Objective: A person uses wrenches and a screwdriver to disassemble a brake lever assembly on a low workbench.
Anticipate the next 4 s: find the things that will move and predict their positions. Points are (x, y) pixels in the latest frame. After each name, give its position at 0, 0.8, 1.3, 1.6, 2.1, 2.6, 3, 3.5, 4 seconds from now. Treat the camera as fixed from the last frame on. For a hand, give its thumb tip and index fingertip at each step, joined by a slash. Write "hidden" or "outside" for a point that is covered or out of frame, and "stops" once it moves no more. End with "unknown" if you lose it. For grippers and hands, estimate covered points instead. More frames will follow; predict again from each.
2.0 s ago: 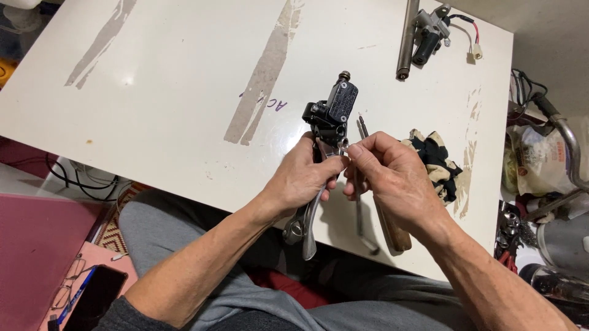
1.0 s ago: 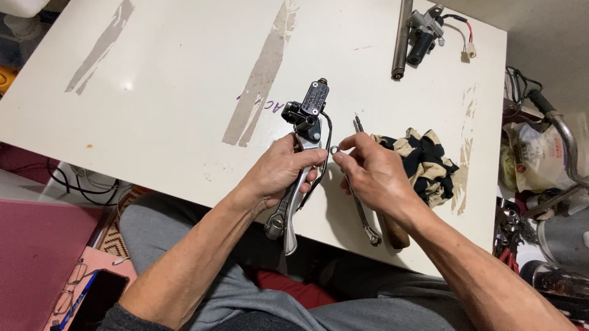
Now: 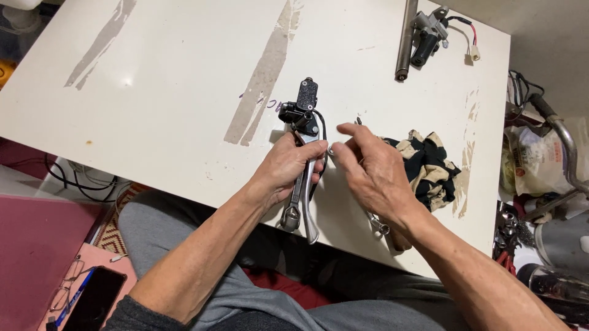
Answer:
black brake master cylinder: (302, 107) (301, 100) (308, 96) (310, 91) (315, 85) (321, 83) stops
silver brake lever: (307, 188) (325, 163) (334, 171) (337, 168) (340, 163) stops
double-ended multi-socket wrench: (297, 187) (305, 178) (301, 170) (298, 170) (289, 165) (266, 142) (262, 143) (282, 167) (272, 185)
left hand: (328, 146)/(319, 150) (336, 127)/(322, 136) (319, 135)/(316, 130) (312, 137)/(313, 127) (300, 128)/(297, 113) (276, 107)/(271, 93) (274, 108)/(266, 99) (309, 127)/(303, 119) (316, 115)/(320, 112)
right hand: (334, 147)/(336, 130) (317, 166)/(326, 139) (324, 158)/(326, 131) (326, 156)/(325, 126) (332, 153)/(332, 125) (337, 148)/(337, 121) (337, 148)/(339, 122) (338, 148)/(339, 121) (333, 151)/(335, 117)

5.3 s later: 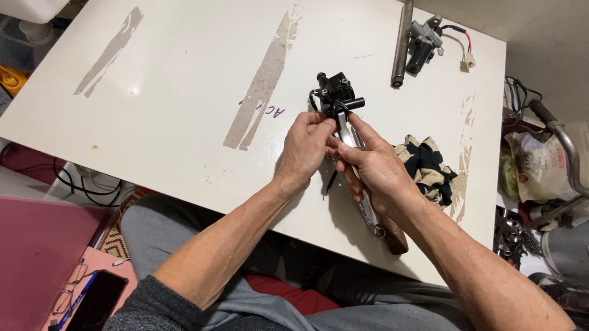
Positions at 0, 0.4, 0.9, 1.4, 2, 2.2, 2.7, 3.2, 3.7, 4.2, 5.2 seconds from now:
black brake master cylinder: (336, 95) (337, 96) (334, 95) (331, 100) (330, 100) (331, 98) (334, 94) (333, 93) (328, 90) (313, 94) (310, 93)
silver brake lever: (352, 161) (354, 161) (352, 161) (350, 164) (350, 164) (351, 165) (355, 161) (353, 158) (347, 150) (334, 145) (338, 143)
double-ended multi-socket wrench: (285, 169) (285, 169) (285, 169) (285, 169) (285, 169) (285, 169) (285, 169) (285, 169) (300, 178) (299, 185) (299, 185)
small metal nut: hidden hidden hidden hidden (323, 126) (319, 123) (281, 110) (276, 111) stops
left hand: (329, 122)/(327, 120) (328, 125)/(329, 123) (329, 129)/(328, 125) (320, 128)/(328, 138) (321, 126)/(327, 135) (315, 123)/(324, 136) (281, 115)/(282, 110) (282, 126)/(276, 119) (308, 164)/(303, 154) (327, 125)/(329, 129) (276, 89)/(318, 105)
right hand: (344, 143)/(353, 116) (345, 143)/(354, 115) (345, 145)/(352, 116) (344, 150)/(350, 120) (342, 150)/(349, 119) (342, 149)/(351, 118) (346, 147)/(355, 114) (344, 145)/(353, 111) (341, 146)/(349, 109) (331, 152)/(333, 112) (331, 154)/(334, 107)

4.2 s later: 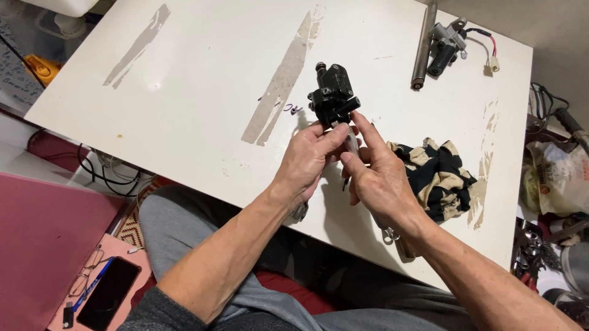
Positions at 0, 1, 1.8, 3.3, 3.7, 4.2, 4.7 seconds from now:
black brake master cylinder: (333, 95) (330, 93) (322, 104) (328, 103) (265, 116) (246, 137) (258, 125)
silver brake lever: (352, 147) (358, 145) (356, 149) (361, 190) (293, 192) (268, 213) (292, 200)
small pivot bolt: hidden (349, 115) (346, 117) (350, 124) (332, 94) (296, 118) (302, 120)
left hand: (345, 126)/(347, 130) (297, 89)/(337, 106) (306, 92)/(328, 104) (319, 95)/(332, 113) (252, 104)/(283, 113) (226, 125)/(263, 134) (238, 112)/(273, 121)
right hand: (348, 154)/(352, 113) (349, 156)/(354, 108) (347, 157)/(349, 116) (350, 123)/(352, 122) (338, 94)/(334, 90) (302, 118)/(301, 120) (330, 137)/(329, 130)

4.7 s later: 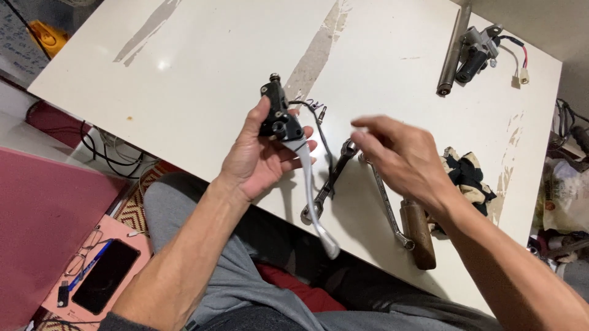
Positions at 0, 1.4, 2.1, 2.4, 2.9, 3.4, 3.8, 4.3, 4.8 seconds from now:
black brake master cylinder: (278, 113) (284, 127) stops
silver brake lever: (309, 193) (378, 90) (366, 96) stops
offset ring wrench: (384, 200) (384, 200) (384, 200) (384, 200) (384, 200) (386, 180) (417, 175) (442, 149) (427, 130)
wooden-handled screwdriver: (410, 204) (410, 204) (410, 204) (415, 195) (430, 188) (409, 191) (439, 172) (460, 142) (445, 132)
left hand: (260, 98)/(293, 110) (268, 115)/(298, 126) (268, 114)/(302, 128) (269, 114)/(304, 128) (265, 114)/(302, 127) stops
right hand: (355, 132)/(351, 125) (374, 102)/(379, 103) (397, 124)/(406, 111) (409, 183)/(419, 165) (419, 179)/(415, 152) (381, 186)/(393, 178) (410, 169)/(417, 161) (441, 139)/(447, 131) (430, 123)/(434, 119)

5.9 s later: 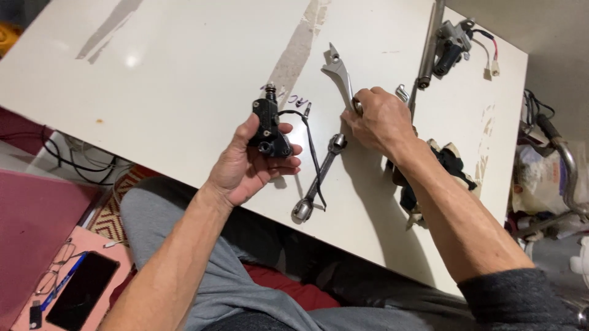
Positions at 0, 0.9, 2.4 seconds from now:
black brake master cylinder: (270, 127) (269, 125) (267, 140)
silver brake lever: (347, 88) (274, 58) (288, 71)
double-ended multi-socket wrench: (320, 177) (320, 177) (357, 163)
left hand: (246, 113)/(287, 125) (250, 114)/(286, 128) (245, 119)/(289, 144)
right hand: (352, 114)/(358, 102) (277, 75)/(295, 49) (364, 161)/(354, 162)

